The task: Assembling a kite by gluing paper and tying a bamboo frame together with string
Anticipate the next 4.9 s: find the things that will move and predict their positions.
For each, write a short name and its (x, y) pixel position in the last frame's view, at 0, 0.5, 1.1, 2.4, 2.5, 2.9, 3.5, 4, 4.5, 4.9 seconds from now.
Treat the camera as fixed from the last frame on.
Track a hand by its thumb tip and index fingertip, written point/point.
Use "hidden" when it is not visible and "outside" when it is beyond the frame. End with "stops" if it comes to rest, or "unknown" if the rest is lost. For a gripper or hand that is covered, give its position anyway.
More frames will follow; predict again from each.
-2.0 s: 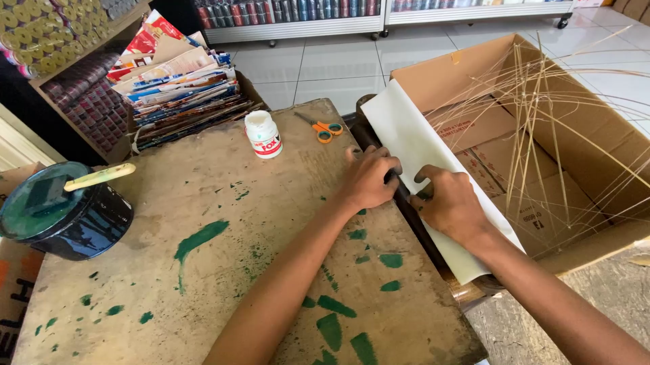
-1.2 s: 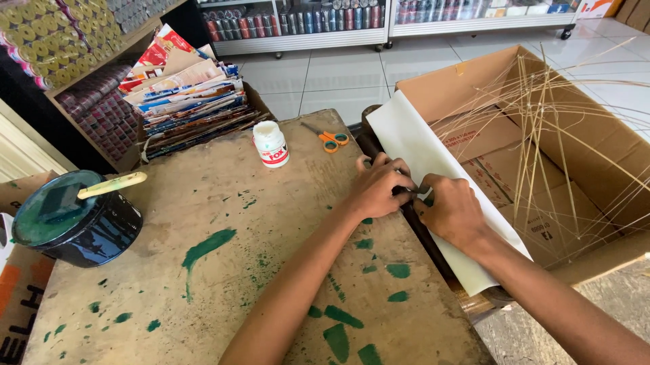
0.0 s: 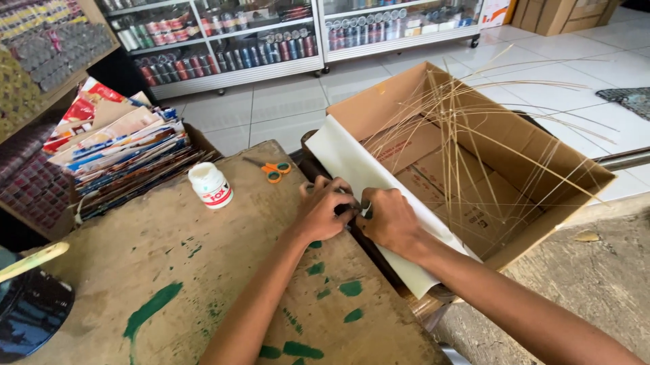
left hand: (354, 208)/(351, 209) (354, 212)/(354, 214) (352, 210)/(353, 210) (345, 212)/(347, 205) (347, 211)/(349, 207) (352, 207)/(353, 206) (357, 200)/(354, 199) (344, 178)/(344, 179) (338, 154)/(343, 154) (329, 151)/(335, 151)
right hand: (358, 221)/(363, 210) (359, 218)/(363, 211) (362, 223)/(364, 211) (368, 216)/(361, 201) (368, 215)/(360, 199) (366, 210)/(359, 190) (364, 210)/(362, 188) (363, 205)/(364, 184) (375, 194)/(374, 174) (372, 205)/(369, 180)

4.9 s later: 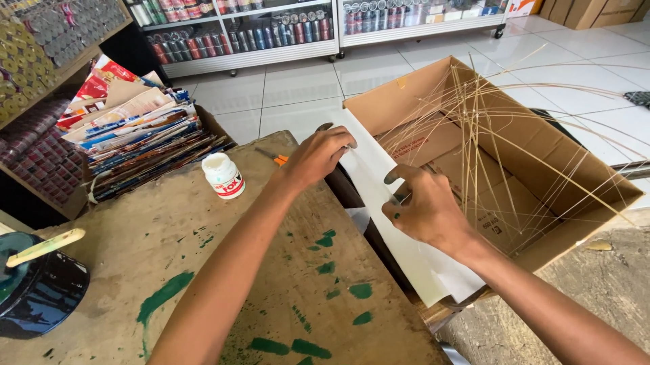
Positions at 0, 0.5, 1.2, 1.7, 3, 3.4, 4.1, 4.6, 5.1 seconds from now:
translucent white paper sheet: (391, 198) (385, 200) (402, 205) (408, 188) (348, 161) (348, 228) (295, 314) (261, 322) (245, 327)
left hand: (346, 149)/(352, 150) (338, 147)/(345, 147) (349, 110)/(353, 116) (351, 80)/(373, 71) (262, 109)/(278, 108) (213, 196)/(225, 192) (105, 295)/(128, 286) (104, 297)/(109, 286) (89, 305)/(101, 291)
right hand: (389, 211)/(387, 184) (395, 229)/(382, 194) (431, 196)/(423, 148) (465, 180)/(446, 108) (346, 245)/(317, 180) (301, 347)/(261, 299) outside outside outside

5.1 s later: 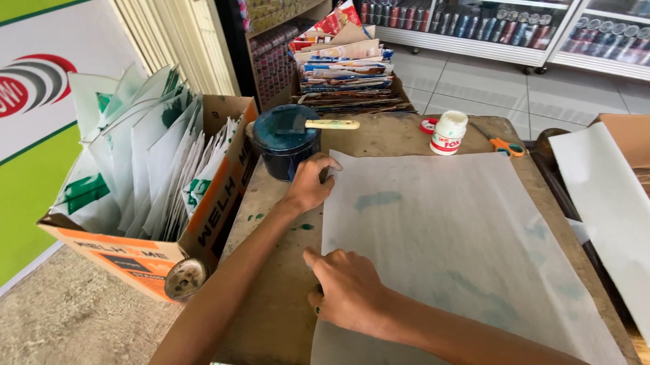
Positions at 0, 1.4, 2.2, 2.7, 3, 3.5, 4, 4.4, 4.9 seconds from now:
translucent white paper sheet: (447, 253) (426, 254) (426, 252) (423, 238) stops
left hand: (330, 176)/(341, 171) (317, 180)/(333, 177) (316, 182)/(328, 178) (310, 179)/(311, 175) (298, 172)/(278, 171) (296, 173)/(260, 135) (289, 168)/(258, 128) stops
right hand: (322, 295)/(323, 277) (391, 257)/(375, 227) (388, 260)/(371, 228) (350, 194)/(353, 174) (332, 177)/(344, 153) (307, 170)/(319, 132) (303, 164)/(312, 119) (298, 166)/(310, 125) (298, 166)/(309, 126)

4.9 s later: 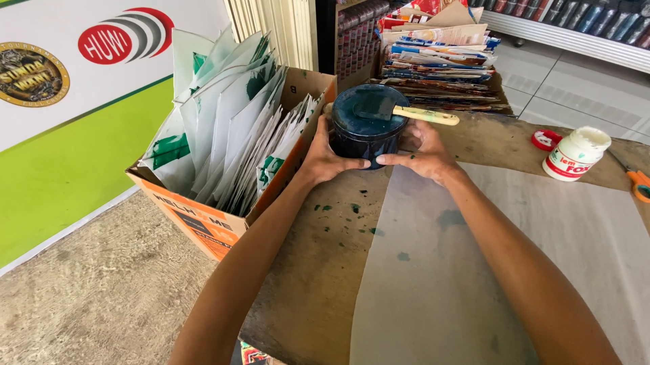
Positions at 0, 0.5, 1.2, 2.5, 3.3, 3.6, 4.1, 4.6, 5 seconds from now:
translucent white paper sheet: (503, 271) (503, 271) (503, 271) (500, 306) (492, 303) (490, 300) (495, 301) (492, 292) (492, 290)
left hand: (366, 166)/(339, 117) (368, 165)/(341, 117) (375, 162)/(335, 104) (507, 277)/(499, 217) (487, 278)/(485, 216) (482, 278)/(480, 217) (477, 276)/(473, 214) (493, 285)/(484, 220) unknown
right hand: (376, 164)/(397, 120) (377, 162)/(397, 120) (394, 171)/(422, 119) (527, 289)/(536, 237) (512, 290)/(524, 241) (506, 290)/(520, 242) (505, 292)/(519, 242) (506, 284)/(522, 235) (508, 276)/(525, 229)

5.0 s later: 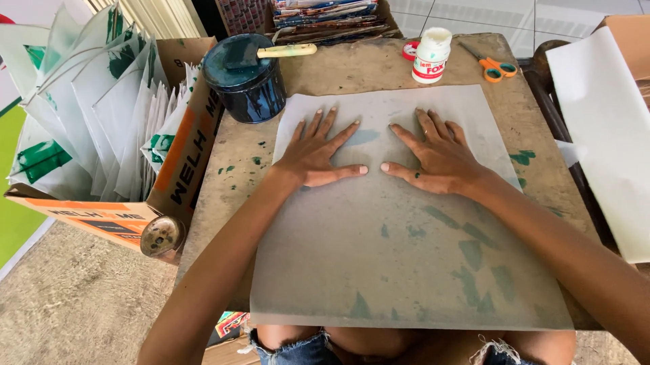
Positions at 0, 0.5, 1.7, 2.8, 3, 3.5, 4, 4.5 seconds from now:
right hand: (380, 167)/(393, 126) (380, 144)/(394, 108) (383, 190)/(385, 146) (395, 204)/(392, 154) stops

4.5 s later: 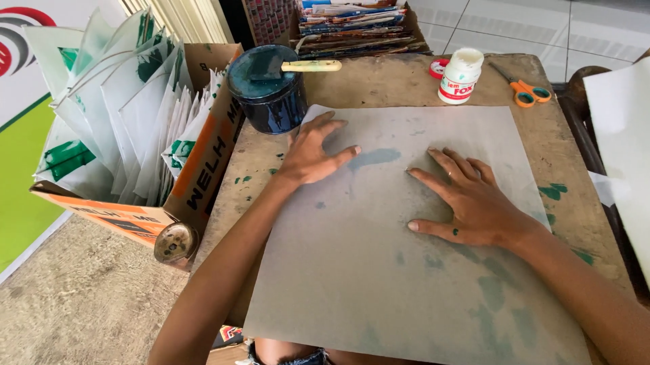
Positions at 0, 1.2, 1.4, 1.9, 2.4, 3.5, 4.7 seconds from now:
left hand: (359, 150)/(347, 123) (369, 241)/(378, 163) (367, 257)/(387, 173) (366, 267)/(392, 181) (363, 264)/(392, 179) (356, 263)/(391, 180) (404, 249)/(392, 174)
right hand: (410, 229)/(412, 174) (411, 234)/(411, 175) (410, 235)/(411, 175) (411, 235)/(412, 175) (410, 234)/(411, 171) (409, 234)/(412, 173) (396, 239)/(404, 177)

